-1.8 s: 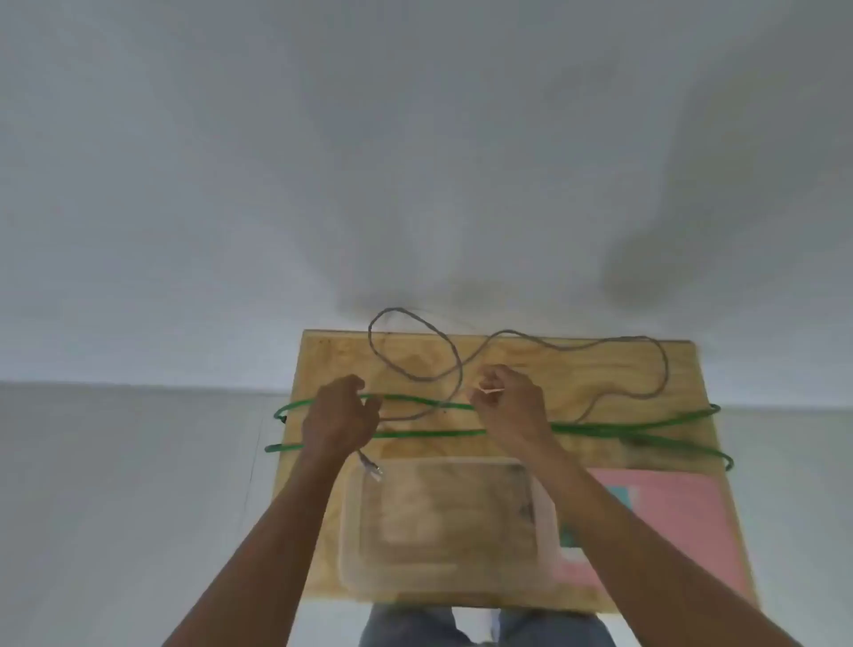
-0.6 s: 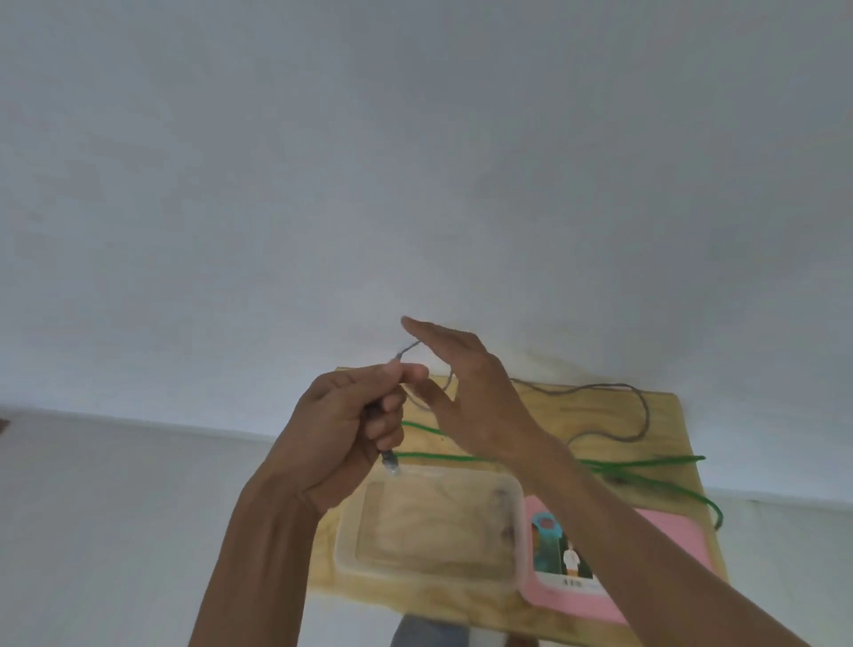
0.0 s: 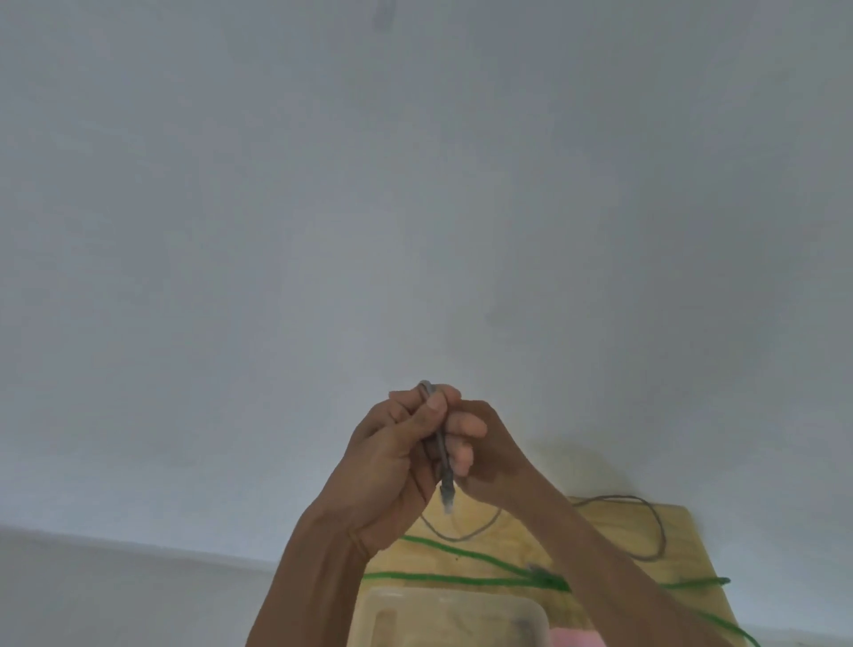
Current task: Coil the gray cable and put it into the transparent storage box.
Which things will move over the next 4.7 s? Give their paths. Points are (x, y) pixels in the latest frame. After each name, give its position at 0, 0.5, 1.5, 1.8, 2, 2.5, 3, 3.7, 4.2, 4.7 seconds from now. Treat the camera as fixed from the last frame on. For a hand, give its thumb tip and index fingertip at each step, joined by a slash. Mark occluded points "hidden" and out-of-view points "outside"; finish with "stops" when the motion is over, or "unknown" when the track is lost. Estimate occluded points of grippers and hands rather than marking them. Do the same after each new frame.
gray network cable: (469, 535) (416, 504) (442, 413) (420, 351) (421, 347) (449, 384) (436, 347) (464, 336) (424, 313) (460, 366)
left hand: (448, 395)/(467, 401) (372, 354)/(390, 343) (442, 338)/(461, 344) (426, 332)/(443, 333) (427, 346)/(435, 364) (446, 336)/(484, 362) (428, 299)/(466, 300) (482, 335)/(507, 353) (445, 327)/(463, 340) (460, 301)/(501, 355)
right hand: (422, 436)/(416, 440) (382, 429)/(372, 422) (433, 385)/(442, 410) (431, 396)/(416, 407) (438, 402)/(422, 396) (450, 323)/(456, 311) (439, 393)/(424, 396) (463, 325)/(451, 340) (456, 390)/(442, 384) (466, 301)/(471, 291)

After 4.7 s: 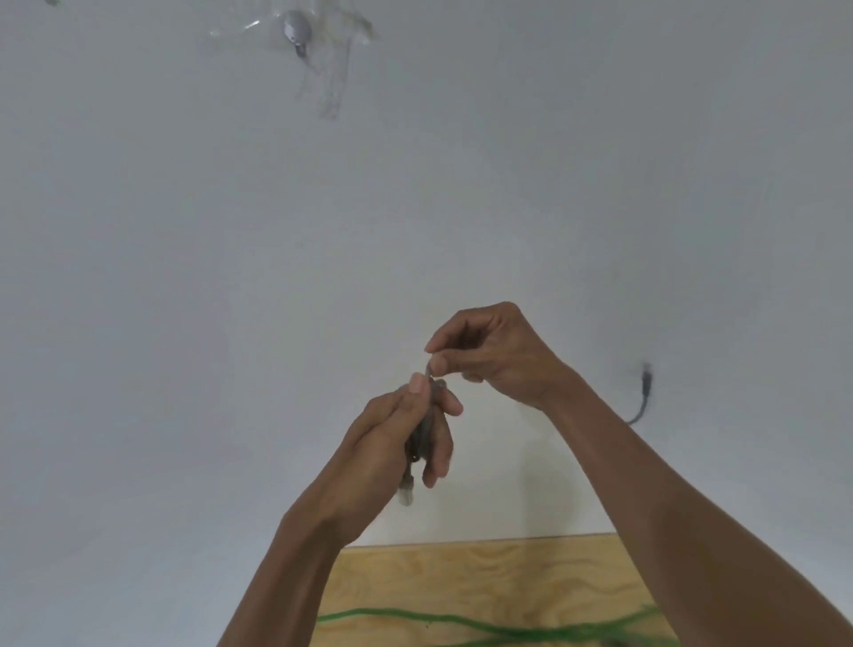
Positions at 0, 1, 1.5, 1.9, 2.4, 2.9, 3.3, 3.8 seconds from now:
gray network cable: (422, 430) (418, 419) (384, 376) (367, 376) (360, 368) (464, 446) (411, 387) (454, 447)
left hand: (419, 367)/(461, 414) (409, 362)/(452, 424) (373, 325)/(422, 319) (370, 343)/(404, 351) (383, 377)/(386, 396) (448, 395)/(510, 442) (390, 342)/(445, 381) (425, 378)/(486, 452)
right hand: (423, 363)/(427, 353) (429, 388)/(431, 374) (397, 434)/(390, 448) (414, 465)/(395, 459) (418, 429)/(427, 430) (446, 365)/(447, 366) (427, 456)/(413, 464) (441, 401)/(436, 389)

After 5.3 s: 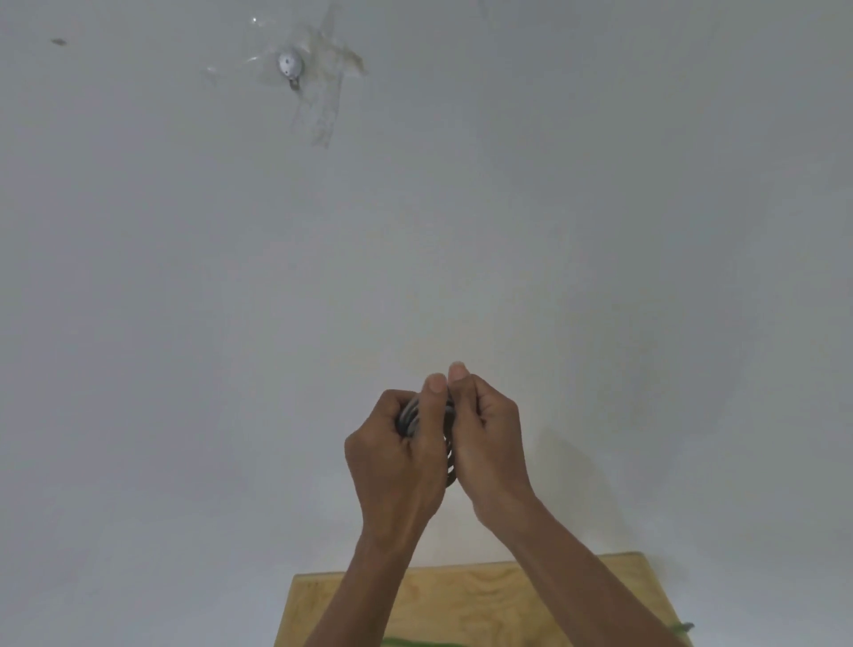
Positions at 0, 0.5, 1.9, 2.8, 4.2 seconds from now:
gray network cable: (429, 430) (428, 431) (419, 437) (398, 434) (405, 436)
left hand: (432, 377)/(442, 415) (393, 364)/(395, 440) (378, 376)/(386, 445) (358, 367)/(371, 438) (363, 382)/(401, 429)
right hand: (459, 362)/(431, 407) (438, 383)/(420, 409) (421, 407)/(403, 393) (448, 354)/(470, 346) (400, 419)/(401, 398)

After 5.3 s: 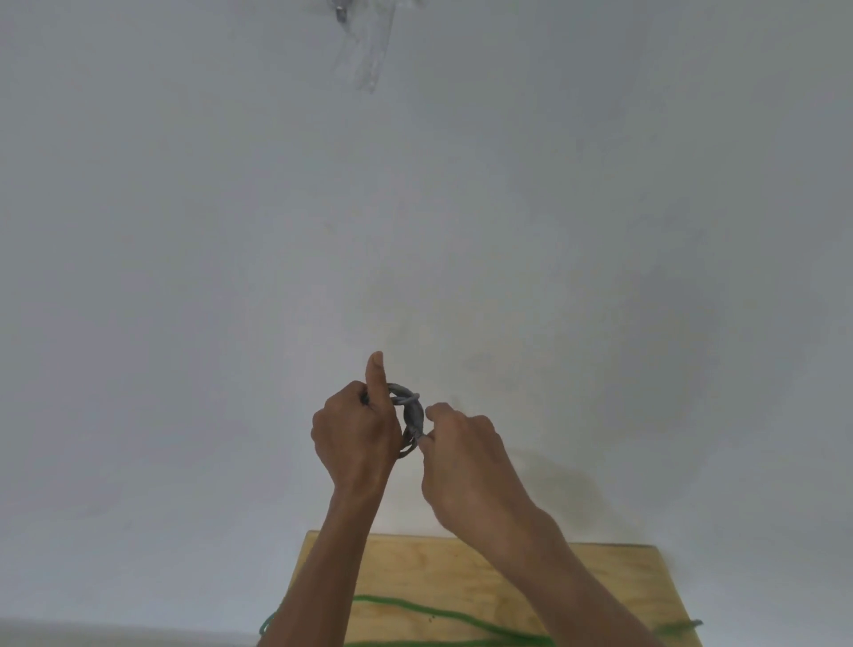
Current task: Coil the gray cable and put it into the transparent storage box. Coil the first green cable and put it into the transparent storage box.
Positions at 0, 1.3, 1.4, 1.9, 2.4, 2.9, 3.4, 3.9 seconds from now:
gray network cable: (405, 416) (460, 560) (454, 584) (405, 646) outside outside outside outside
left hand: (371, 353)/(373, 423) (434, 507)/(458, 543) (422, 530)/(450, 572) (372, 580)/(402, 630) (325, 646)/(338, 639) outside outside outside
right hand: (431, 443)/(421, 419) (468, 574)/(476, 548) (465, 596)/(470, 568) outside/(422, 631) outside outside outside outside

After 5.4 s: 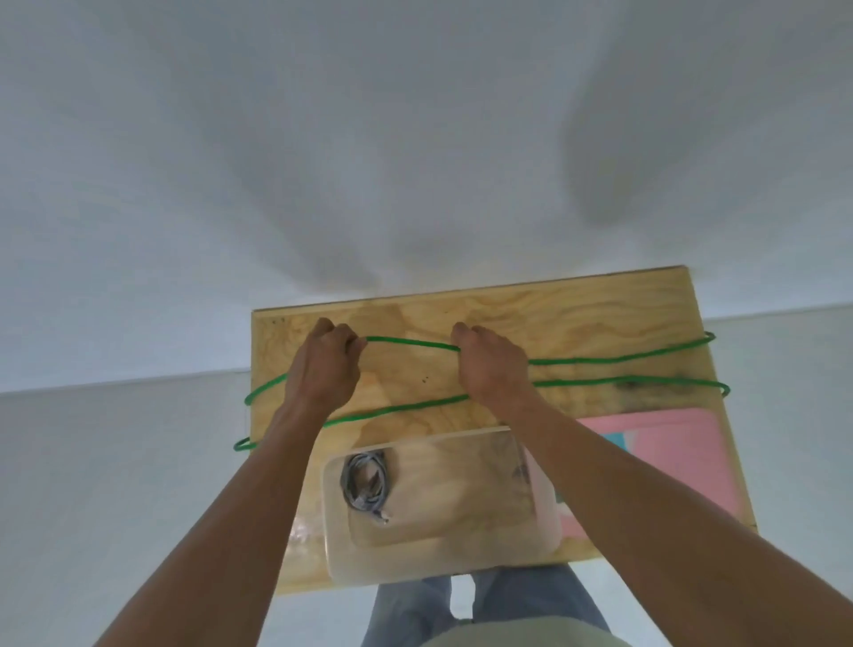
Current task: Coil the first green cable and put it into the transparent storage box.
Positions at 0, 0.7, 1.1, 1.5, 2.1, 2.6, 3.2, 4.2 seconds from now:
green cable with black plugs: (446, 347) (387, 189) (345, 142) (382, 113) (297, 65) (357, 265) (357, 132) (462, 87)
left hand: (357, 337)/(353, 345) (60, 210)/(136, 267) outside unknown
right hand: (479, 357)/(460, 340) (365, 262)/(370, 171) (358, 500)/(328, 475) unknown

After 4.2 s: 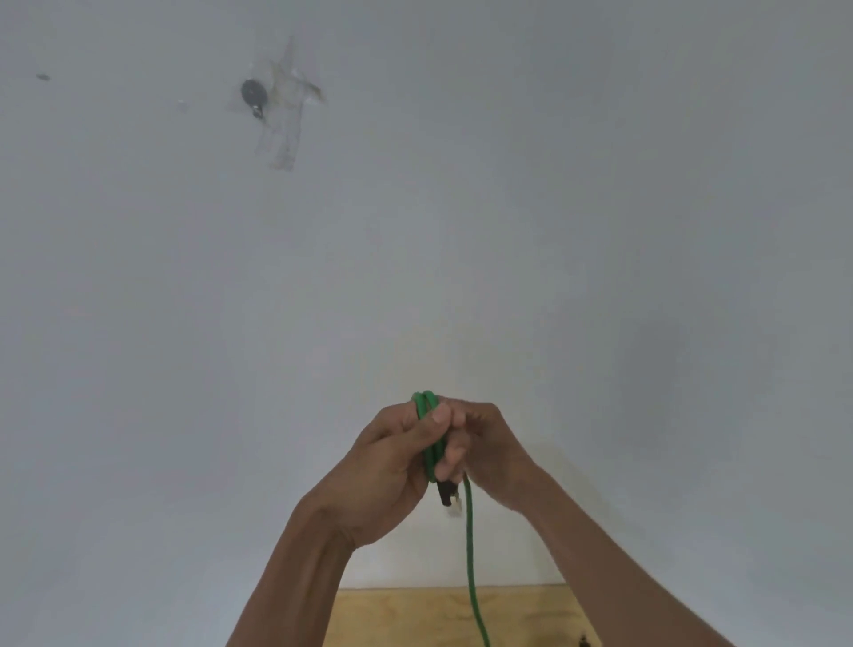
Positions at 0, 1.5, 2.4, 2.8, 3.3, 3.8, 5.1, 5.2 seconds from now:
green cable with black plugs: (432, 443) (447, 417) (460, 473) (443, 419) (423, 420) (446, 474) (432, 460) (429, 461)
left hand: (449, 410)/(465, 434) (458, 375)/(487, 401) (450, 402)/(497, 478) (464, 389)/(481, 414) (454, 405)/(453, 445) (444, 401)/(462, 498) (424, 382)/(429, 458) (418, 383)/(430, 459)
right hand: (432, 424)/(421, 434) (441, 464)/(446, 489) (451, 416)/(456, 394) (438, 474)/(452, 504) (459, 458)/(451, 450) (454, 433)/(460, 451) (437, 402)/(442, 426) (435, 401)/(440, 424)

